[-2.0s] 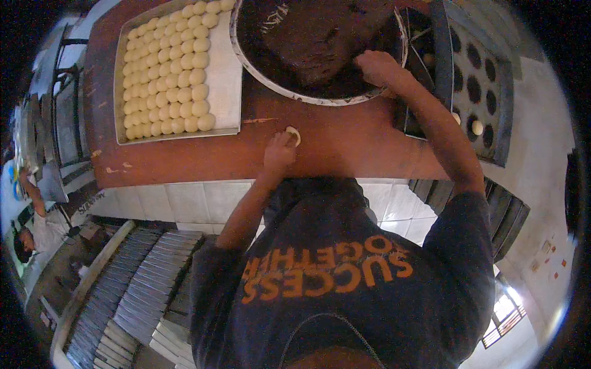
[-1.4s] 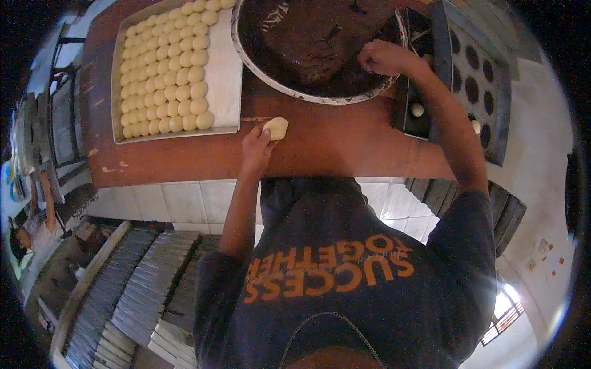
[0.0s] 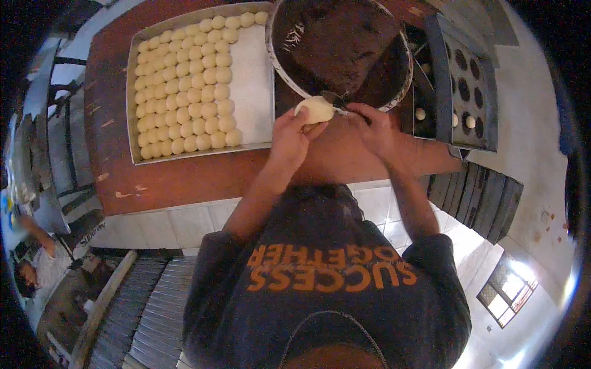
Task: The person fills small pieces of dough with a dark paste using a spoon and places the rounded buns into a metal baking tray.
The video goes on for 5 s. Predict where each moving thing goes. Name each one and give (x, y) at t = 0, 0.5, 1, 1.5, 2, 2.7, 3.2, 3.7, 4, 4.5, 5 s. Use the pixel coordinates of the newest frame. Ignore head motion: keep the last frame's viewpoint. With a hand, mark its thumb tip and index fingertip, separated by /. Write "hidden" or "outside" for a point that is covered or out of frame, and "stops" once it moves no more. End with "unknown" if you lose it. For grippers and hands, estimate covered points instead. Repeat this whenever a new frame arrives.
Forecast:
metal spoon: (340, 107) (332, 104) (343, 95) (346, 110) stops
small dough ball: (315, 110) (316, 97) (287, 93) (446, 148) (478, 180) (463, 179) (431, 169) (404, 174) (409, 173) (462, 172) (492, 192)
left hand: (303, 108)/(313, 103) (296, 94)/(308, 89) (264, 95)/(272, 82) (410, 136)/(421, 125) (459, 157)/(454, 143) (447, 163)/(441, 153) (409, 155)/(410, 147) (378, 161)/(383, 146) (385, 160)/(388, 149) (445, 166)/(440, 155) (473, 181)/(480, 173)
right hand: (351, 115)/(349, 108) (347, 119)/(340, 104) (343, 105)/(347, 89) (421, 142)/(429, 132) (462, 176)/(467, 169) (443, 169)/(451, 163) (409, 164)/(418, 151) (387, 170)/(398, 166) (393, 170)/(402, 161) (441, 174)/(450, 169) (480, 171)/(480, 166)

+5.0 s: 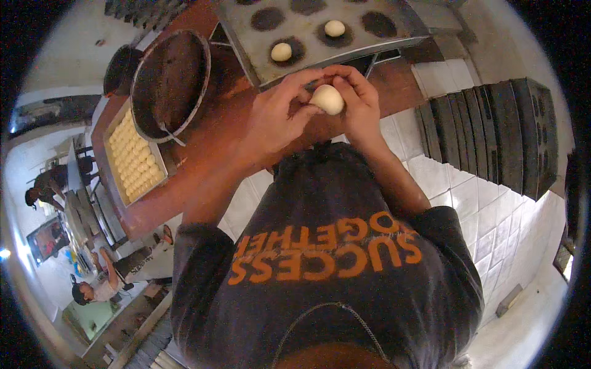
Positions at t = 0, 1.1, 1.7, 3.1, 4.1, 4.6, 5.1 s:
metal spoon: (172, 135) (172, 135) (172, 135) (172, 135) hidden hidden (177, 98)
small dough ball: (327, 100) (314, 98) (394, 23) (379, 20) stops
small dough ball: hidden hidden hidden (138, 121) (173, 183) (205, 170) (169, 157)
left hand: (313, 108)/(317, 84) (309, 109)/(312, 98) (240, 126)/(231, 116) (140, 117)/(138, 117) (184, 185)/(177, 171) (219, 176)/(216, 169) (172, 154)/(179, 149)
right hand: (333, 80)/(326, 74) (328, 85)/(307, 86) (397, 23)/(395, 11) (188, 141)/(188, 136) (212, 56)/(206, 52) (219, 51)/(215, 51) (185, 92)/(189, 88)

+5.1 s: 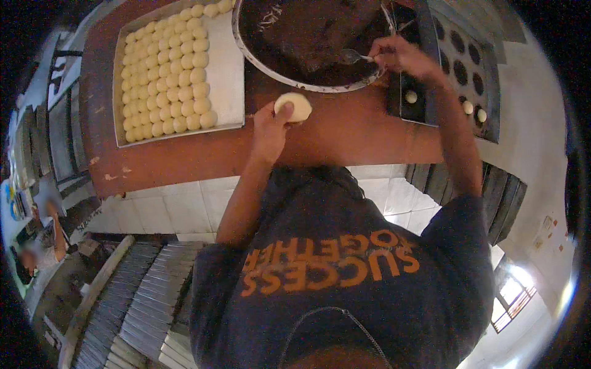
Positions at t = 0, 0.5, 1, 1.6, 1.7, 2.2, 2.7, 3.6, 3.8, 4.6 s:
metal spoon: (361, 57) (335, 65) (321, 89) stops
small dough ball: (293, 107) (307, 58) (282, 73) (367, 68) (373, 78) (453, 115) (481, 140) (426, 132) (424, 137) (430, 134)
left hand: (291, 103)/(296, 102) (289, 55)/(299, 52) (266, 79)/(276, 65) (335, 71)/(353, 49) (351, 60)/(363, 52) (452, 110)/(442, 97) (482, 135)/(480, 130) (432, 133)/(427, 119) (433, 142)/(426, 127) (437, 141)/(432, 128)
right hand: (376, 63)/(377, 60) (352, 82)/(349, 74) (315, 72)/(309, 69) (370, 87)/(374, 71) (382, 93)/(385, 80) (457, 130)/(466, 126) (479, 146)/(485, 143) (435, 142)/(444, 138) (431, 148)/(440, 139) (439, 149)/(447, 145)

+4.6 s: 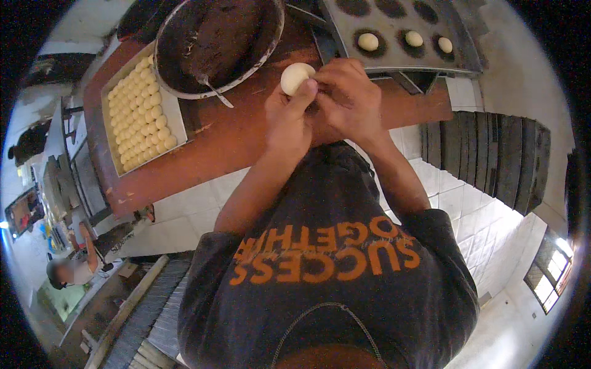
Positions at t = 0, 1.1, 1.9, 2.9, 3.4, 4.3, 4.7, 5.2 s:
small dough ball: (297, 79) (414, 74) (418, 85) (354, 0) stops
small dough ball: (125, 63) (125, 63) (125, 63) (125, 63) (163, 54) (217, 139) (231, 138) (215, 137)
left hand: (312, 82)/(309, 72) (402, 85)/(414, 79) (410, 101)/(389, 55) (156, 123)/(148, 118) (175, 50)/(173, 46) (235, 141)/(230, 136) (251, 141)/(247, 136) (239, 137)/(241, 137)
right hand: (320, 90)/(322, 80) (428, 65)/(409, 55) (433, 74)/(403, 71) outside (288, 99)/(291, 93) (274, 42)/(273, 37) (284, 20)/(276, 17) (283, 32)/(281, 29)

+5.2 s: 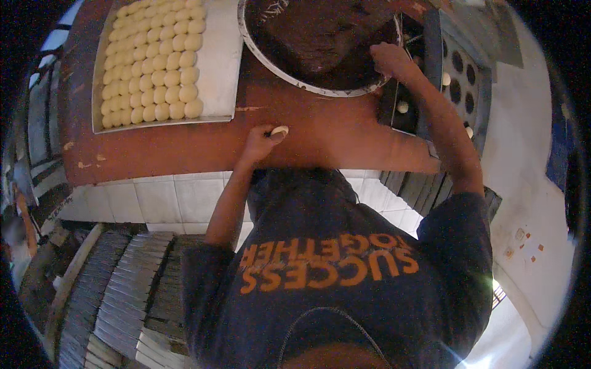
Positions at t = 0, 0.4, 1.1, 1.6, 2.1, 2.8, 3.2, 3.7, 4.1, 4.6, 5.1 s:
metal spoon: hidden (373, 83) (352, 96) (310, 95) stops
small dough ball: (279, 132) (287, 120) (339, 95) (296, 77) (391, 82) (467, 162) (470, 164) (456, 165) (445, 153) (443, 162) (446, 160)
left hand: (285, 135)/(281, 132) (288, 121)/(287, 120) (303, 78)/(311, 72) (274, 82)/(279, 63) (365, 115)/(362, 63) (457, 151)/(452, 136) (461, 153)/(456, 140) (445, 154)/(443, 144) (440, 141)/(437, 132) (438, 154)/(434, 136) (433, 147)/(429, 139)
right hand: (380, 61)/(379, 56) (366, 80)/(365, 78) (362, 112)/(360, 102) (326, 81)/(320, 74) (371, 94)/(377, 77) (448, 154)/(456, 149) (455, 158)/(461, 154) (441, 160)/(451, 153) (423, 152)/(438, 147) (427, 158)/(437, 153) (427, 160)/(439, 155)

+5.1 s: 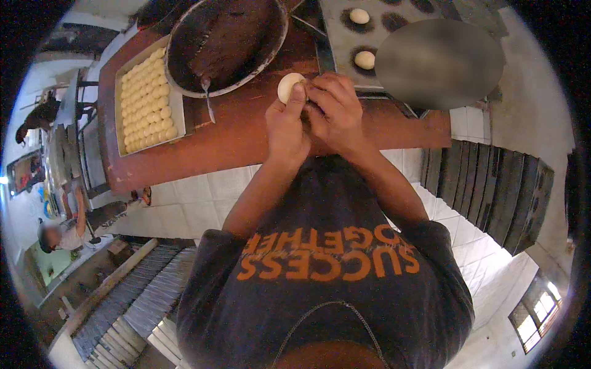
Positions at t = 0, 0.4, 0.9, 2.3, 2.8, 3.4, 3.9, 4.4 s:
small dough ball: (292, 88) (327, 96) (349, 95) (390, 103) (397, 22) (377, 12) stops
small dough ball: hidden hidden hidden hidden hidden (158, 49) (135, 75) (210, 128)
left hand: (299, 86)/(306, 82) (339, 99)/(340, 91) (375, 109)/(373, 88) (350, 106)/(334, 79) (260, 126)/(244, 114) (181, 52)/(180, 44) (150, 74)/(153, 71) (223, 139)/(225, 133)
right hand: (308, 105)/(308, 90) (348, 105)/(351, 91) (409, 115)/(413, 108) (414, 91)/(392, 85) (405, 25)/(407, 17) (295, 84)/(300, 78) (232, 118)/(242, 104) (279, 64)/(276, 51)

